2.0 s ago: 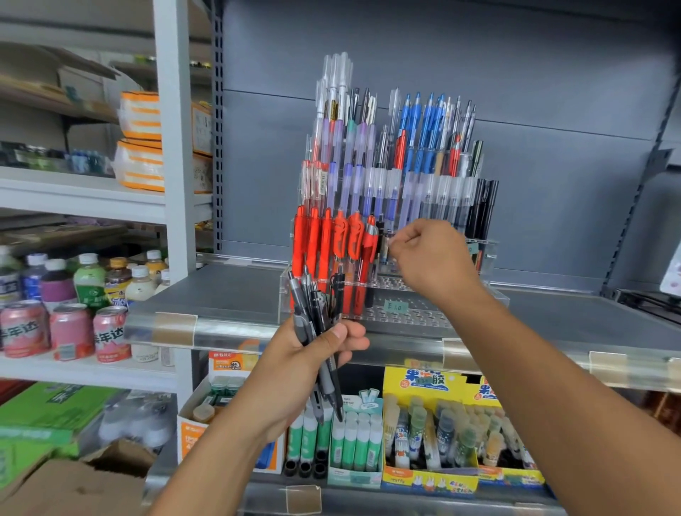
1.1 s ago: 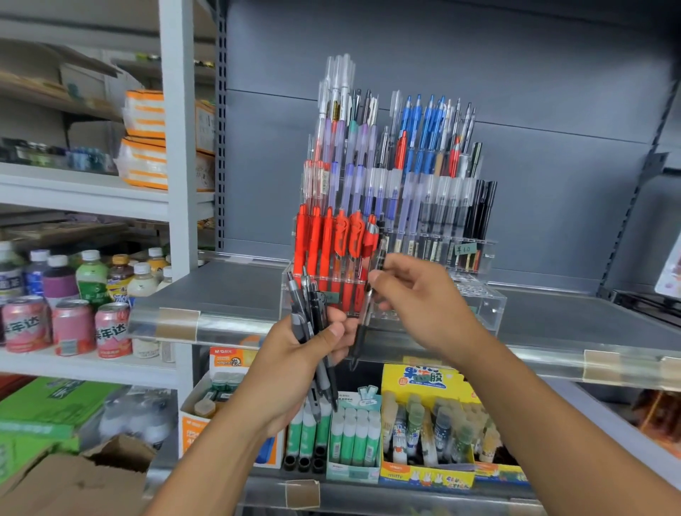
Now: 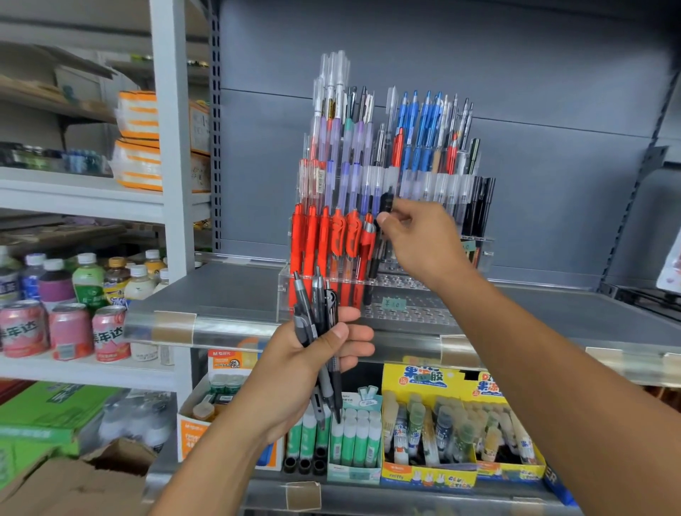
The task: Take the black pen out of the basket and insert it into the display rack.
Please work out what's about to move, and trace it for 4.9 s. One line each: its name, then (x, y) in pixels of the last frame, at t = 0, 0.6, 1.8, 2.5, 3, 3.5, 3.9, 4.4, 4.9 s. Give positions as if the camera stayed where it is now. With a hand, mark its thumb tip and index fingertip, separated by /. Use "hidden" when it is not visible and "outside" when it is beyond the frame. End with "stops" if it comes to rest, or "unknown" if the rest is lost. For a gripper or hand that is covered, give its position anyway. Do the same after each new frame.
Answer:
black retractable pen: (378, 245) (373, 265) stops
black retractable pen: (333, 343) (335, 347) (346, 323) (382, 248) (391, 226) (379, 252) (377, 260) stops
black pen with gray grip: hidden hidden (322, 329) (321, 325) (322, 323) (324, 323) (323, 324) (327, 326) (352, 314)
left hand: (340, 328)/(356, 314) (342, 331)/(359, 316) (340, 327)/(355, 315) (339, 330)/(356, 312) (340, 330)/(357, 312) (341, 329)/(358, 312) (341, 331)/(359, 313) (348, 337)/(363, 340) (354, 338)/(374, 319)
right hand: (384, 212)/(390, 233) (389, 236)/(393, 218) (348, 292)/(346, 283) (390, 210)/(387, 213) (401, 194)/(402, 200) (383, 225)/(386, 238) (383, 239)/(386, 253) (328, 317)/(330, 322) (348, 306)/(359, 317)

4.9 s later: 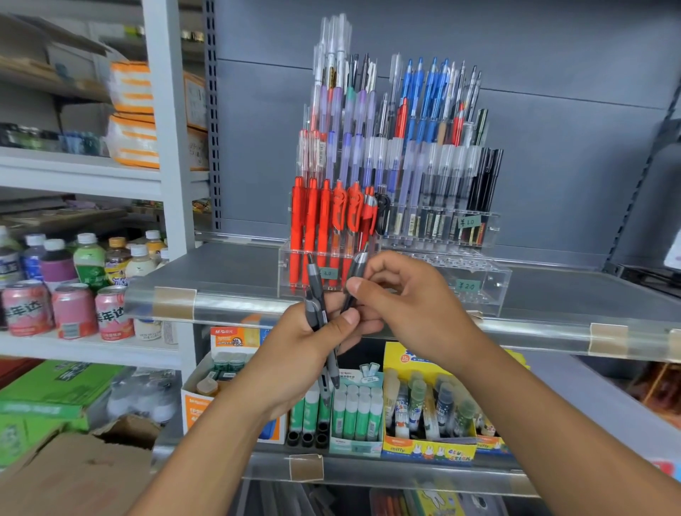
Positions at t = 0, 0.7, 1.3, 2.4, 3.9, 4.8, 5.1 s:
bunch of black and gray pens: (322, 325) (340, 319) (352, 303) (341, 302) hidden hidden hidden
black pen with gray grip: (353, 287) (426, 202) (414, 200) (397, 236) stops
black pen with gray grip: hidden hidden (352, 283) (345, 286) (428, 185) (407, 221) (423, 192)
black pen with gray grip: hidden hidden (350, 320) (340, 323) (335, 338) (330, 330) (333, 330)
left hand: (355, 312)/(376, 293) (366, 297)/(390, 296) (380, 277)/(404, 275) (373, 279)/(395, 279) (362, 297)/(381, 289) (355, 284)/(377, 279) (357, 285)/(379, 279)
right hand: (350, 279)/(361, 291) (438, 178)/(434, 184) (425, 175)/(423, 189) (392, 217)/(392, 227) (432, 170)/(438, 176) (414, 203)/(415, 214) (433, 167)/(433, 178)

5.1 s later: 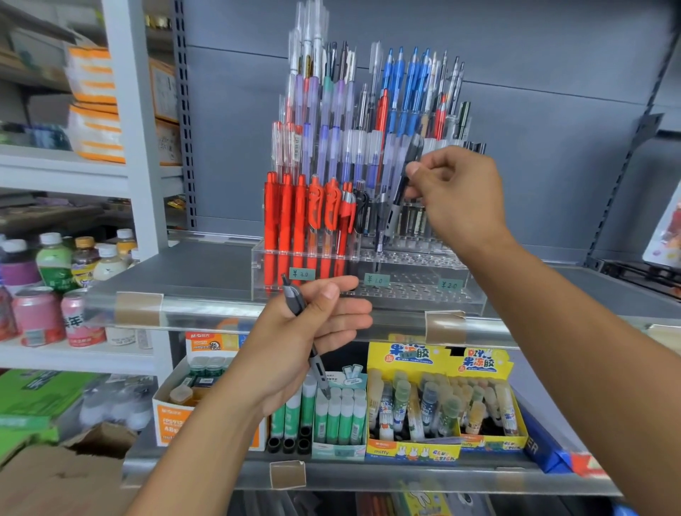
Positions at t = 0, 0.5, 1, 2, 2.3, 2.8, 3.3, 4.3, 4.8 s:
black pen with gray grip: (402, 188) (384, 230) stops
black pen with gray grip: (308, 336) (305, 337) (307, 338) (325, 301) (325, 299) (372, 235) (406, 190) (390, 241) (390, 241)
left hand: (332, 288)/(357, 281) (330, 284)/(355, 278) (334, 291)/(360, 287) (331, 308)/(354, 293) (327, 303)/(354, 296) (313, 282)/(339, 258) (308, 273)/(340, 262) (336, 297)/(356, 284) (338, 395)/(353, 390)
right hand: (413, 161)/(412, 173) (386, 217)/(389, 233) (398, 204)/(401, 219) (328, 246)/(327, 259) (327, 250)/(326, 244) (376, 194)/(375, 183) (414, 159)/(415, 168) (392, 262)/(398, 257) (389, 415)/(383, 412)

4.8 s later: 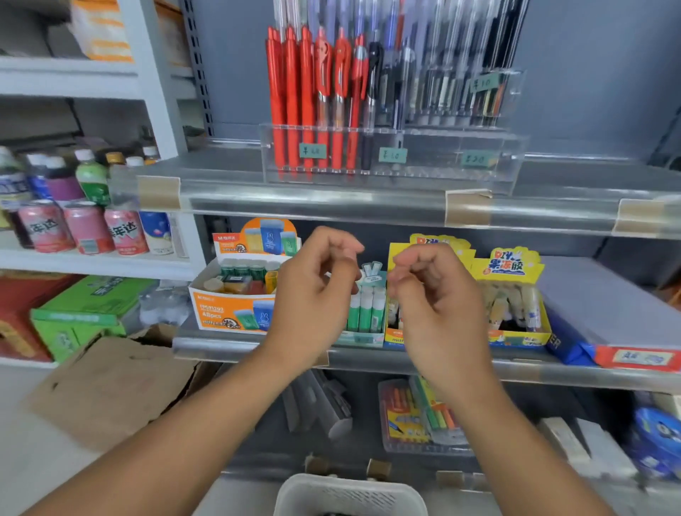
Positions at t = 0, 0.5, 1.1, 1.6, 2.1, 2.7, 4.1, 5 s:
left hand: (347, 255)/(362, 251) (348, 379)/(357, 380) (331, 485)/(340, 490) outside outside outside outside outside
right hand: (398, 270)/(390, 265) (382, 384)/(374, 388) (367, 496)/(362, 504) outside outside outside outside outside

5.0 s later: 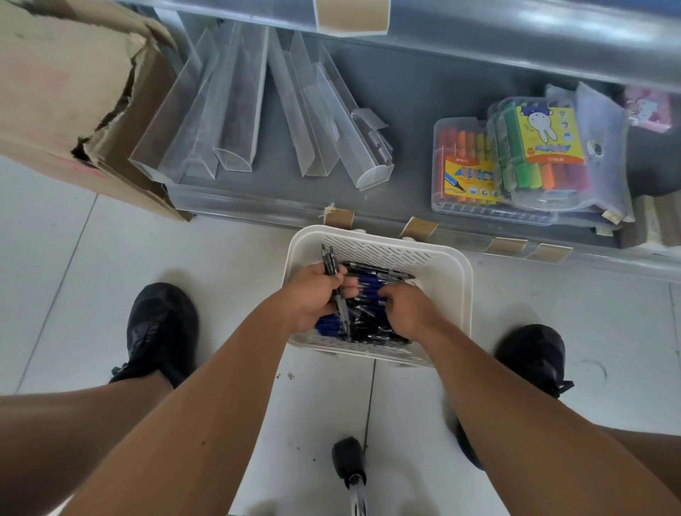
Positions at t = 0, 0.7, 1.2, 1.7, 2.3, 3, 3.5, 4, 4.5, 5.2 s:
black retractable pen: hidden hidden hidden hidden hidden hidden hidden (372, 281) (344, 273) hidden
bunch of black pens: (337, 290) (335, 286) (338, 290) (337, 285) (333, 280) (332, 281) (332, 283) (331, 284) (334, 278) (331, 275)
left hand: (338, 275)/(348, 270) (336, 274)/(346, 268) (341, 280)/(354, 271) (345, 272)/(355, 265) (339, 276)/(348, 262) (336, 274)/(347, 261) (337, 276)/(347, 264) (338, 278)/(348, 265) (346, 268)/(357, 263) (339, 262)/(349, 252)
right hand: (390, 303)/(377, 296) (391, 310)/(387, 315) (365, 290)/(357, 283) (363, 284)/(349, 282) (378, 303)/(370, 300) (379, 324)/(375, 314) (385, 321)/(383, 320) (373, 288)/(367, 279) (343, 283)/(347, 279) (377, 308)/(358, 274)

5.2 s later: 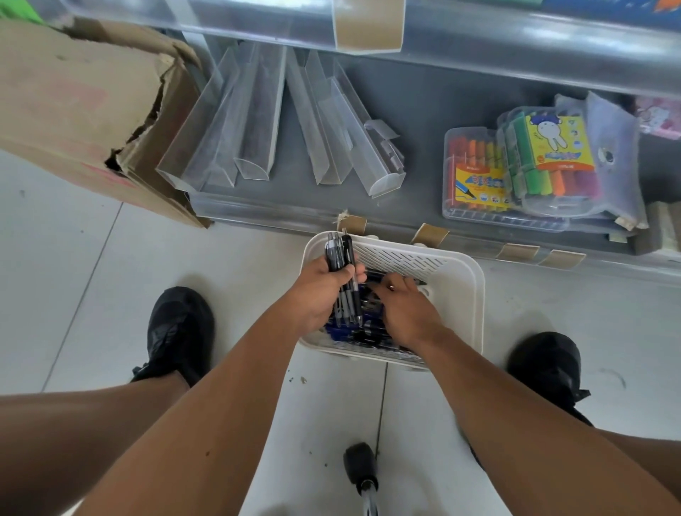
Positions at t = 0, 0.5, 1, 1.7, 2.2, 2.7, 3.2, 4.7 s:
bunch of black pens: (345, 280) (347, 281) (348, 283) (348, 284) (345, 277) (345, 279) (347, 281) (362, 232)
left hand: (352, 267)/(361, 258) (354, 270)/(363, 260) (356, 270)/(366, 261) (367, 268)/(369, 264) (360, 267)/(363, 262) (359, 268)/(362, 261) (361, 272)/(364, 263) (382, 219)/(386, 215)
right hand: (389, 314)/(370, 280) (388, 322)/(376, 306) (383, 319)/(382, 315) (365, 308)/(363, 301) (400, 297)/(391, 307) (396, 344)/(389, 328) (394, 346)/(390, 332) (409, 218)/(394, 224)

